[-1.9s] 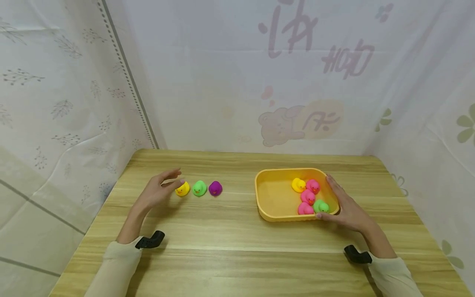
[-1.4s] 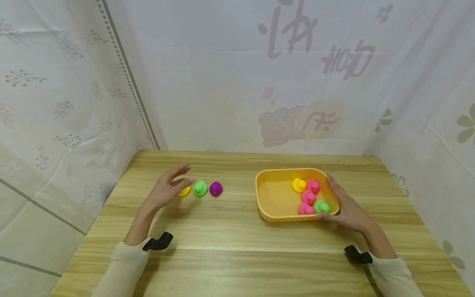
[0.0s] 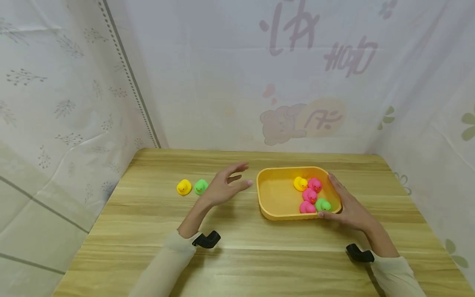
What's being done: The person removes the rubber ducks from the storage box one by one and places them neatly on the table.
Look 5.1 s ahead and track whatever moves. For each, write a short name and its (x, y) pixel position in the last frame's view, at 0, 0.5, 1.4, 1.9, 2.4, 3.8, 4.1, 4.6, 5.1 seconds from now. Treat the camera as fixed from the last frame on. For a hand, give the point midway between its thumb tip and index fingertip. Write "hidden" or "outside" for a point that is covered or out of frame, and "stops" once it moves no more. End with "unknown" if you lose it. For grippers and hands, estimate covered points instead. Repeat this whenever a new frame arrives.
pink rubber duck: (307, 208) (307, 208) (307, 208) (307, 208) (309, 208) (303, 206) (304, 203) (301, 198) (291, 192)
left hand: (244, 172) (268, 176) (297, 193) (301, 202) (304, 207) (302, 206) (302, 203) (296, 196) (286, 191)

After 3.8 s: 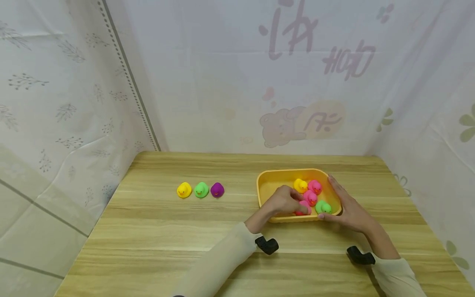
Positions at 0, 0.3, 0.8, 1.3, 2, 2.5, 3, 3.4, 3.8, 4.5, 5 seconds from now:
pink rubber duck: (304, 208) (304, 205) (301, 200) (291, 194) (272, 188) (250, 185) (231, 184) (217, 181) (199, 178) (175, 179) (168, 185)
left hand: (302, 208) (302, 205) (296, 198) (287, 193) (267, 186) (245, 183) (224, 182) (210, 179) (191, 175) (166, 175) (158, 181)

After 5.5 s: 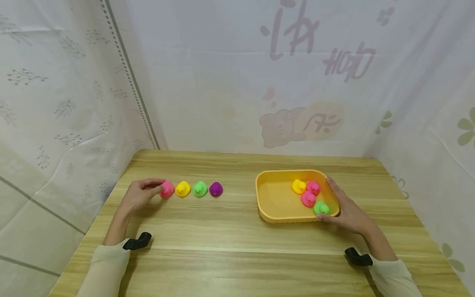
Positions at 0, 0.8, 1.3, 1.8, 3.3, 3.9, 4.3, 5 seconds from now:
left hand: (157, 184) (154, 182) (156, 172) (174, 166) (245, 175) (265, 177) (277, 180) (291, 183)

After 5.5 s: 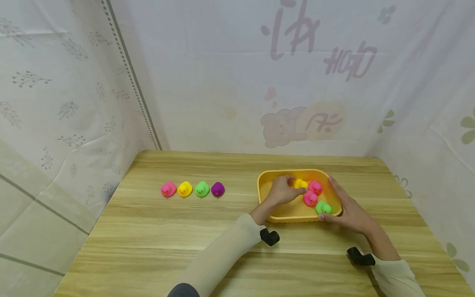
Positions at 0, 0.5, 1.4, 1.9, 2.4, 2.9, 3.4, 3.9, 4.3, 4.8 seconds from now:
yellow rubber duck: (301, 185) (301, 184) (301, 185) (299, 185) (296, 188) (298, 190) (296, 189) (287, 186) (279, 187) (265, 185)
left hand: (296, 186) (298, 192) (298, 191) (297, 191) (294, 191) (296, 191) (295, 191) (286, 188) (277, 189) (262, 186)

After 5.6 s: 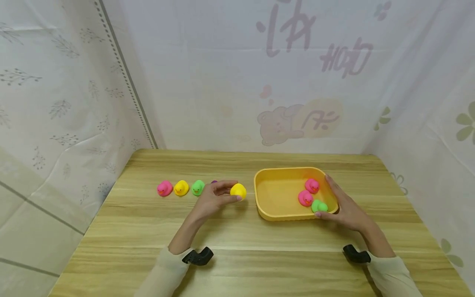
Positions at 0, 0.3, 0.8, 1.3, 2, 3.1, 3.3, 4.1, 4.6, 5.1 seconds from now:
yellow rubber duck: (238, 192) (233, 197) (223, 202) (215, 205) stops
left hand: (234, 191) (228, 196) (218, 201) (211, 204) (206, 206) (210, 192) (215, 189) (239, 181) (258, 181) (278, 184)

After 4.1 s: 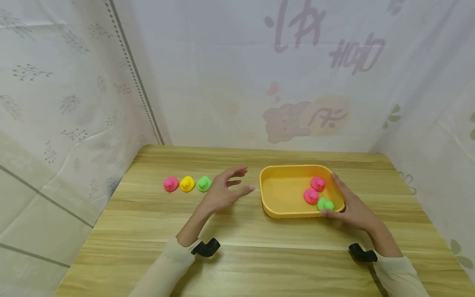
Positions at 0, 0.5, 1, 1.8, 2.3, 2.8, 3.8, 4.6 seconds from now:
pink rubber duck: (311, 196) (311, 196) (311, 196) (311, 196) (311, 196) (312, 197) (310, 196) (303, 188)
left hand: (245, 178) (265, 179) (284, 182) (306, 189) (312, 195) (312, 198) (310, 196) (302, 190)

